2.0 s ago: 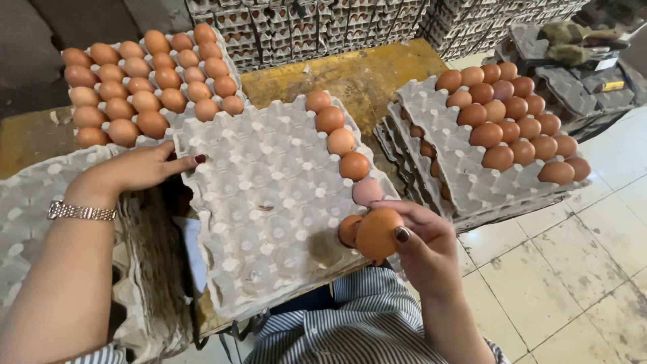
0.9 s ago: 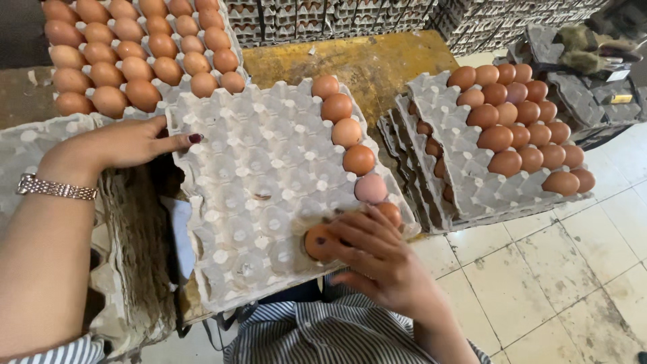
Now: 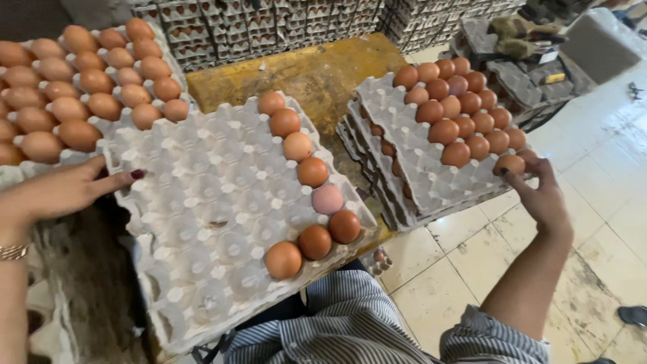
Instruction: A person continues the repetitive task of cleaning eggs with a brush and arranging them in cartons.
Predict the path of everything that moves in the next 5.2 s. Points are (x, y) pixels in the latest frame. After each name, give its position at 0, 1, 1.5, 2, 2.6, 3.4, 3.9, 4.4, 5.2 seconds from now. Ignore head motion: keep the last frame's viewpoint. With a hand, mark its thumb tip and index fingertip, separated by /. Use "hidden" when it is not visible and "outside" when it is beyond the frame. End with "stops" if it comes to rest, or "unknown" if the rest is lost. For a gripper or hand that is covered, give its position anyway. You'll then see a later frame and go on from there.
brown egg: (528, 160) (256, 276) (234, 280) (232, 281) (240, 278) stops
brown egg: (510, 165) (289, 321) (256, 319) (204, 306) stops
left hand: (135, 181)/(116, 185) (135, 179)/(138, 156) (139, 178)/(141, 155) (141, 177)/(137, 158) (142, 176)/(144, 159) (140, 176)/(138, 163) (132, 178)/(129, 155) (137, 180)/(133, 164) (138, 181)/(139, 163)
right hand: (508, 179)/(524, 175) (300, 344)/(285, 299) (269, 339)/(253, 312) (210, 331)/(202, 294) (233, 307)/(243, 272) (226, 348)/(225, 294) (458, 159)/(474, 144) (447, 165)/(467, 155) (453, 161)/(469, 149)

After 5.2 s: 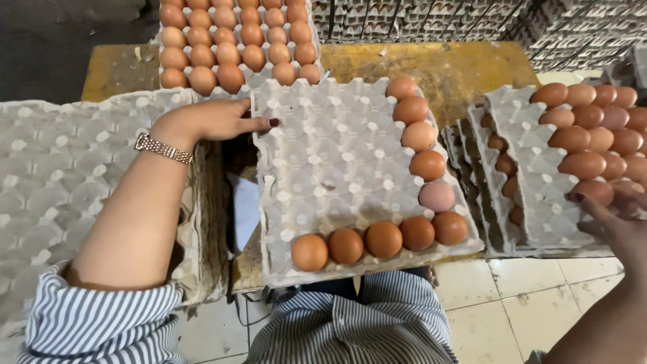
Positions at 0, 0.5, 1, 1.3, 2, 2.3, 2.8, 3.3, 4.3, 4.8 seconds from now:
brown egg: (592, 193) (632, 171) (310, 212) (306, 210) (301, 213) stops
brown egg: (627, 192) (628, 130) (302, 177) (301, 178) stops
brown egg: (582, 165) (582, 165) (582, 165) (582, 165) (582, 165) (582, 165) (582, 165) (586, 161) (294, 139) (292, 144)
left hand: (273, 131)/(271, 116) (282, 129)/(259, 125) (284, 130)/(260, 124) (287, 130)/(262, 125) (289, 130)/(262, 124) (274, 132)/(269, 116) (278, 132)/(279, 111) (276, 132)/(277, 111) (288, 133)/(262, 126) (269, 132)/(268, 119)
right hand: (578, 201)/(605, 194) (600, 197)/(605, 161) (324, 237)/(305, 200) (315, 233)/(303, 201) (314, 242)/(298, 174) (346, 222)/(305, 212) (335, 207)/(300, 179) (625, 157)/(630, 155) (300, 156)/(294, 126) outside

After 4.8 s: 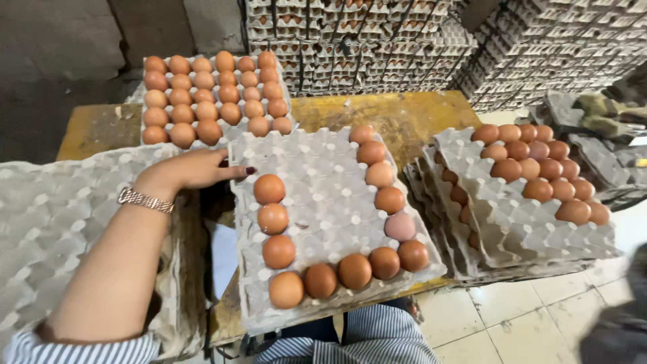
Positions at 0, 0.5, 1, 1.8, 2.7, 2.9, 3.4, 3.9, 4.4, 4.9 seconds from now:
brown egg: (538, 189) (538, 189) (544, 187) hidden (510, 152) (357, 129) (292, 139) hidden hidden hidden
light brown egg: (573, 211) (573, 211) (577, 211) (582, 210) (466, 155) (325, 143) (265, 161) stops
brown egg: (597, 212) (597, 212) (597, 212) (608, 213) (470, 130) (328, 115) (263, 136) stops
left hand: (249, 177)/(248, 166) (250, 179)/(245, 168) (240, 177)/(229, 177) (231, 174)/(228, 165) (255, 176)/(238, 180) (261, 174)/(242, 172) (249, 163)/(234, 174) stops
right hand: (497, 62)/(474, 6) outside (527, 194)/(558, 195) (581, 227)/(590, 218) (479, 175)/(484, 137) (333, 165)/(322, 124) (278, 173)/(260, 153) (277, 136)/(271, 123) (263, 146)/(245, 131) (264, 162)/(250, 156)

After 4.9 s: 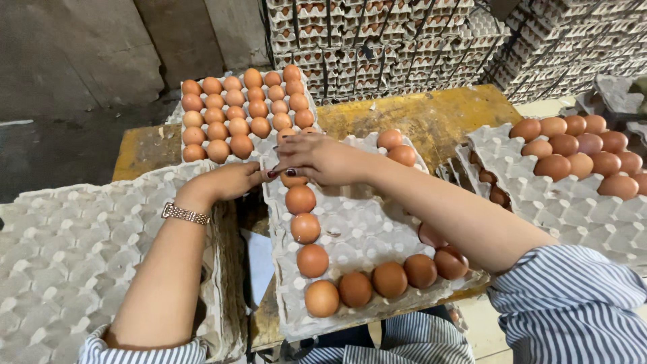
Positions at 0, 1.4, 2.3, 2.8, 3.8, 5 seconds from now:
dark brown egg: (552, 167) (575, 132) (423, 130) (358, 130) (357, 141) (361, 145)
pale brown egg: (537, 150) hidden (510, 108) (341, 136) (338, 150) (338, 150)
right hand: (289, 178)/(276, 173) (600, 127)/(562, 131) (532, 106)/(519, 126) (344, 150)/(343, 133) (350, 153)/(352, 143) (372, 150)/(358, 146)

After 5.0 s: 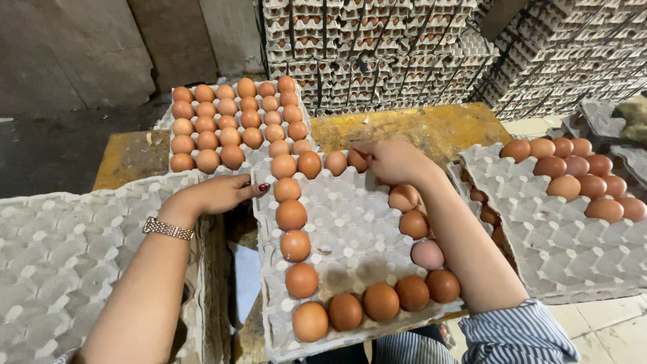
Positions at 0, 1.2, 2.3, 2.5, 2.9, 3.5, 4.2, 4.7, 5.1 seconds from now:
brush with purple-tipped wooden handle: (371, 351) (371, 351) (371, 351) (371, 351) (467, 134) (338, 149) (321, 195) (345, 248) (329, 214)
right hand: (370, 166)/(356, 161) (395, 156)/(399, 152) (481, 220)/(465, 201) (473, 200)/(460, 201) (433, 165)/(461, 162) (332, 171)/(346, 169) (312, 214)/(335, 212) (337, 252)/(357, 246) (331, 237)/(329, 211)

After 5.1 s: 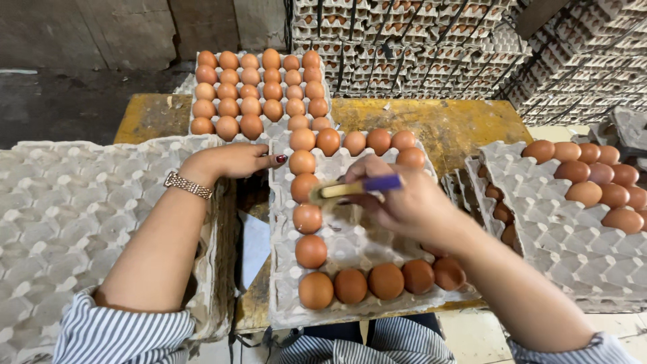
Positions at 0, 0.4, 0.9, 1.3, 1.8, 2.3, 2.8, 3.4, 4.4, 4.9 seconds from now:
brush with purple-tipped wooden handle: (349, 189) (370, 201) (501, 242) (528, 232) (516, 162) (459, 140) (444, 149) (470, 111) (363, 90) (321, 87)
right hand: (350, 211)/(351, 185) (362, 220)/(375, 205) (472, 257)/(493, 240) (512, 232)/(553, 231) (479, 165)/(516, 150) (446, 155)/(479, 135) (429, 164)/(454, 149) (445, 131)/(474, 115) (354, 111)/(380, 90) (317, 112)/(341, 85)

